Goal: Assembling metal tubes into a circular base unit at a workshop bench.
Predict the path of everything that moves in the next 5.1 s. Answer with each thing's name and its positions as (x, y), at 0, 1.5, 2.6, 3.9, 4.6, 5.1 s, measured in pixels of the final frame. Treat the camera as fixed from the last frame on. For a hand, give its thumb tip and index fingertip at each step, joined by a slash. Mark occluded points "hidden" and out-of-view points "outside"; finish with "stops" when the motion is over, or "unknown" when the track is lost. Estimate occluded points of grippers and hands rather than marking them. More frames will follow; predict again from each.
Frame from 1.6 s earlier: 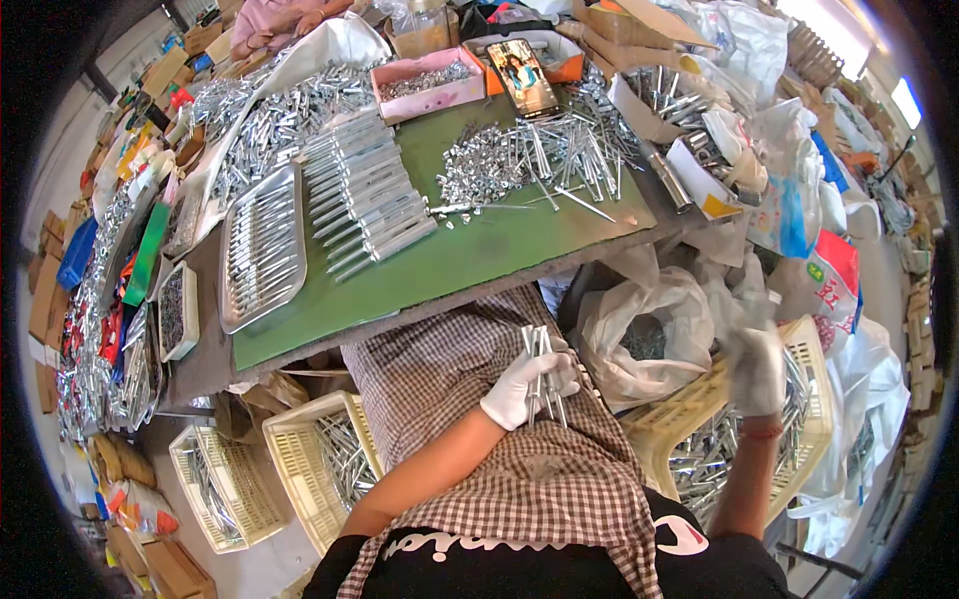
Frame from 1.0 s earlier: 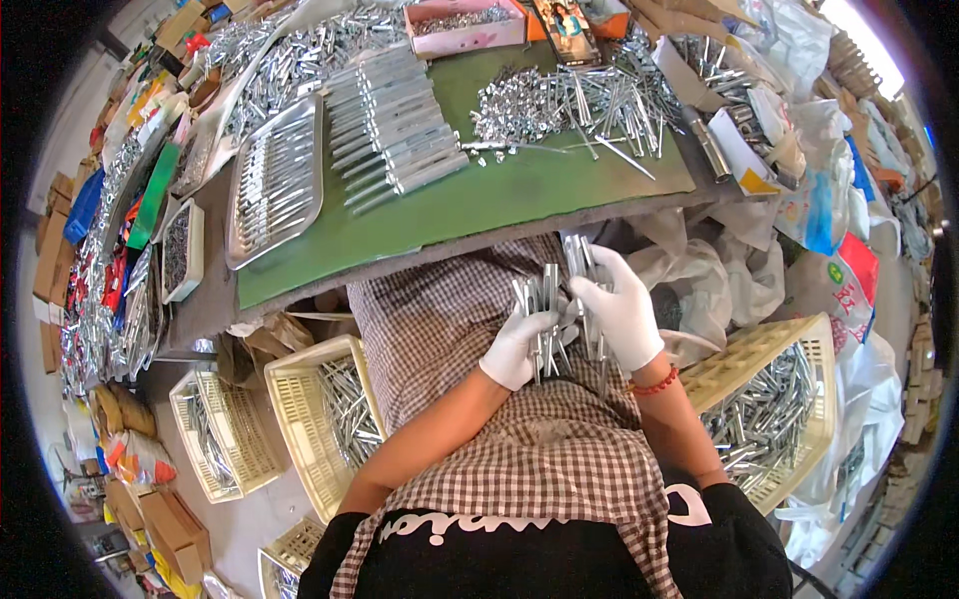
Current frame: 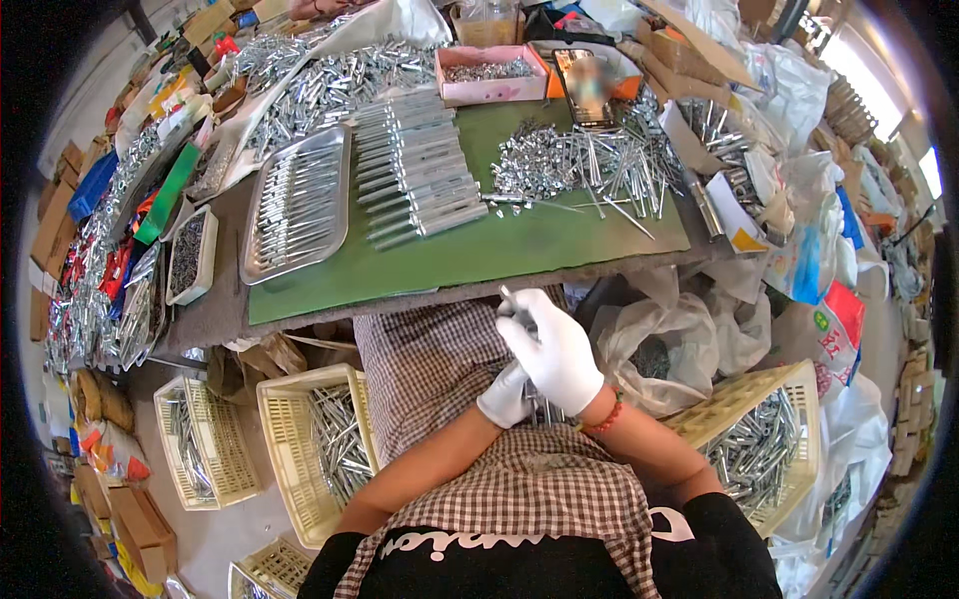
bunch of hollow metal tubes: (542, 401) (538, 336) (496, 234) (405, 280) (408, 274) (406, 272)
thin metal rod with thick end: (520, 201) (520, 201) (520, 201) (507, 197) (531, 186) (535, 179)
left hand: (536, 356)/(555, 336) (564, 347)/(555, 317) (525, 256)/(504, 201) (353, 270)/(377, 259) (375, 267)/(386, 255) (367, 267)/(374, 258)
right hand: (502, 330)/(509, 310) (558, 363)/(571, 308) (467, 234)/(474, 178) (527, 203)/(531, 195) (543, 192)/(541, 185) (550, 189)/(543, 173)

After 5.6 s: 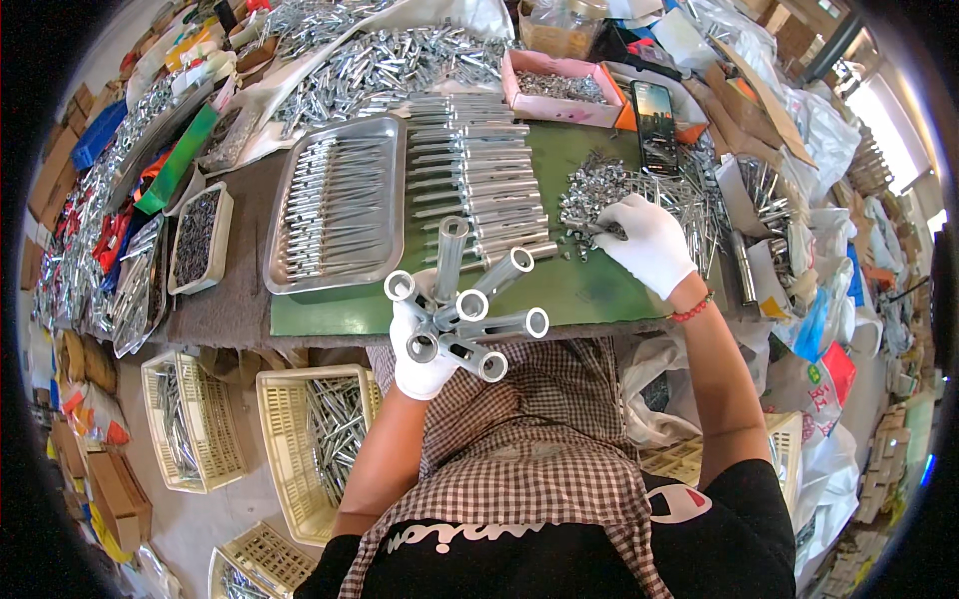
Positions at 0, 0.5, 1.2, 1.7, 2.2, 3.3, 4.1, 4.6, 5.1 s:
bunch of hollow metal tubes: (460, 305) (455, 309) (450, 311) (481, 329) (507, 372) (526, 387) (406, 306) (398, 317) (407, 325)
thin metal rod with thick end: (605, 229) (626, 218) (660, 250) (669, 210) (561, 300) hidden hidden hidden hidden
left hand: (403, 289)/(430, 288) (388, 292)/(429, 275) (407, 293)/(426, 276) (439, 300)/(450, 301) (487, 364)/(474, 328) (504, 371)/(494, 338) (366, 294)/(391, 292) (367, 292)/(379, 294) (407, 305)/(388, 282)
right hand: (607, 237)/(609, 223) (625, 233)/(628, 220) (660, 263)/(662, 246) (704, 204)/(735, 115) (553, 322)/(543, 265) (628, 287)/(616, 255) (673, 243)/(677, 244) (603, 240)/(606, 239) (558, 229)/(554, 214)

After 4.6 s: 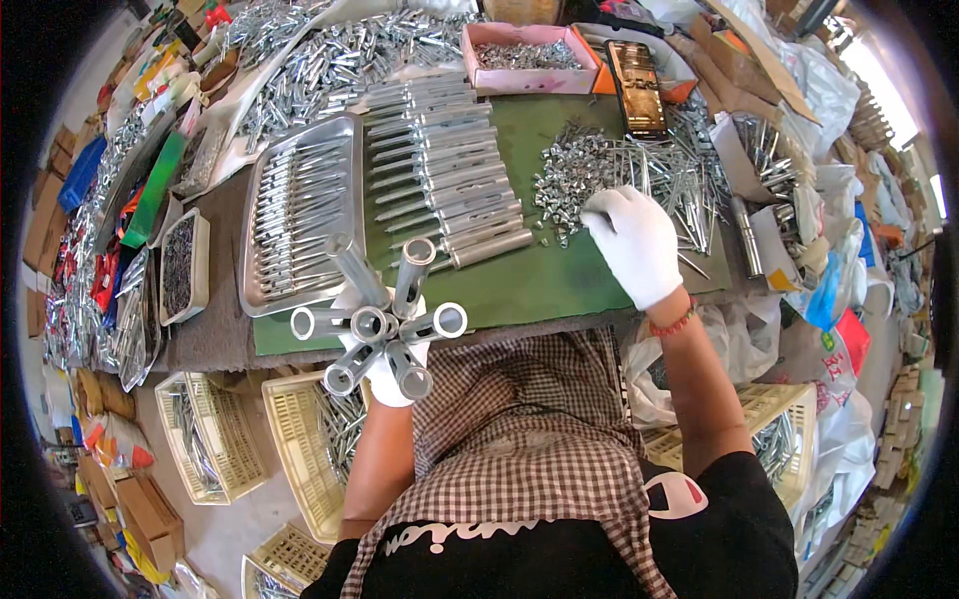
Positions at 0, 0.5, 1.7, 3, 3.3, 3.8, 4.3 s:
bunch of hollow metal tubes: (378, 322) (389, 328) (417, 339) (377, 352) (373, 350) (361, 353) (356, 353)
metal tube with protruding rod: hidden hidden hidden (529, 166) (540, 167) (580, 133) (549, 166)
left hand: (343, 301)/(357, 302) (386, 309)/(367, 286) (373, 310)/(388, 320) (427, 360)/(396, 322) (435, 364)/(392, 317) (429, 359)/(383, 322) (425, 359)/(377, 320)
right hand: (586, 221)/(590, 219) (535, 213)/(530, 197) (521, 262)/(499, 223) (560, 128)/(549, 116) (581, 98)/(569, 100) (622, 84)/(603, 93) (605, 98)/(588, 102)

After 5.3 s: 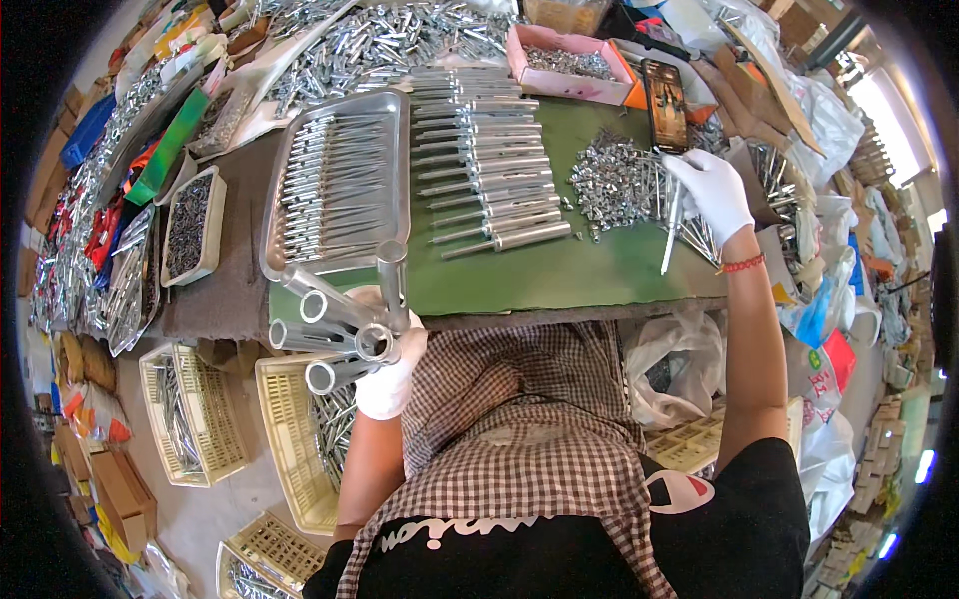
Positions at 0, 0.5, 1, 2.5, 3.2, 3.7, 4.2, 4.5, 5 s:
bunch of hollow metal tubes: (354, 326) (390, 318) (381, 306) (376, 329) (377, 325) (417, 322) (424, 320) (405, 305) (405, 304)
metal plunger rod: hidden hidden (320, 194) (397, 200) (378, 189) (396, 199) (377, 230) (335, 206) hidden
left hand: (416, 331)/(373, 286) (399, 304)/(398, 306) (391, 296)/(400, 298) (397, 311)/(375, 305) (391, 297)/(367, 287) (412, 294)/(391, 298) (412, 301)/(395, 285) (404, 285)/(391, 292) (405, 288)/(388, 283)
right hand: (671, 162)/(676, 173) (400, 192)/(395, 183) (326, 202)/(332, 189) (408, 230)/(386, 192) (391, 222)/(366, 188) (401, 232)/(368, 196) (381, 260)/(352, 230) (342, 247)/(322, 222) (331, 181)/(333, 172)

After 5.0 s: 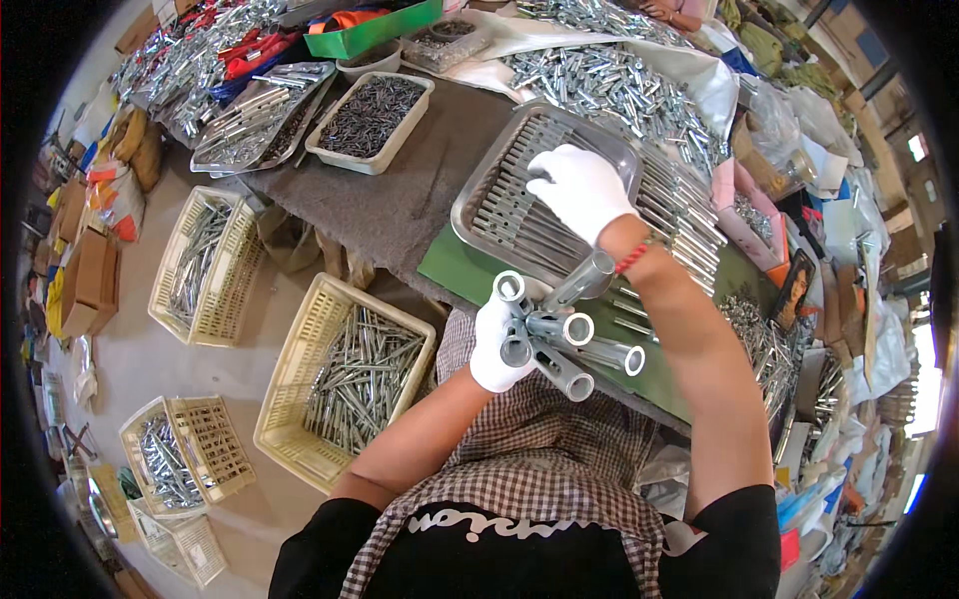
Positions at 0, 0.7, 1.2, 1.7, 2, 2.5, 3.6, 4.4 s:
bunch of hollow metal tubes: (554, 329) (573, 321) (561, 332) (570, 327) (545, 302) (532, 287) (531, 295) (484, 293)
metal plunger rod: (536, 177) (662, 159) (562, 251) hidden hidden hidden hidden hidden
metal plunger rod: hidden hidden hidden hidden hidden (574, 126) (676, 244) hidden
left hand: (564, 317)/(548, 303) (565, 335)/(551, 296) (562, 318)/(557, 286) (565, 334)/(553, 304) (543, 311)/(538, 287) (551, 325)/(530, 277) (557, 320)/(536, 279) (469, 283)/(483, 285)
right hand: (540, 181)/(542, 173) (680, 146)/(657, 109) (581, 265)/(565, 230) (562, 167)/(552, 159) (530, 177)/(539, 166) (574, 144)/(580, 126) (671, 276)/(685, 197) (613, 231)/(594, 190)

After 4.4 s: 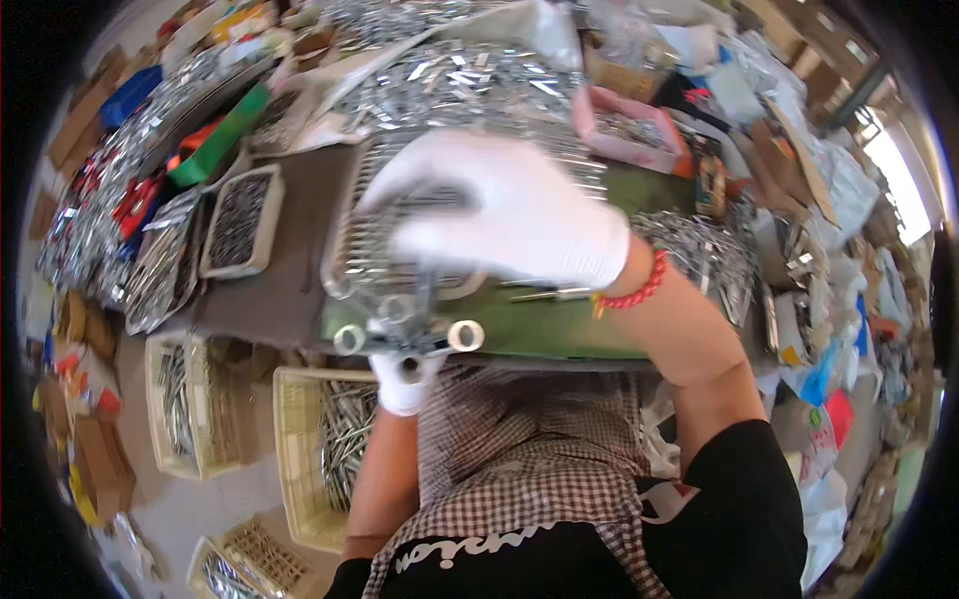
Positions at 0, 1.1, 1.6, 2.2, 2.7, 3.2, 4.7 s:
bunch of hollow metal tubes: (405, 323) (458, 298) (449, 307) (458, 294) (466, 305) (417, 319) (415, 287)
metal plunger rod: hidden (429, 137) (398, 271) (417, 251) (428, 279) (382, 288) hidden
left hand: (387, 321)/(402, 316) (476, 324)/(442, 292) (482, 313)/(441, 268) (486, 316)/(451, 277) (480, 315)/(451, 287) (438, 321)/(424, 307) (448, 312)/(432, 298)
right hand: (406, 238)/(388, 207) (427, 117)/(400, 78) (412, 284)/(374, 267) (433, 274)/(397, 252) (442, 289)/(409, 270) (402, 306)/(386, 274) (524, 166)/(489, 103)

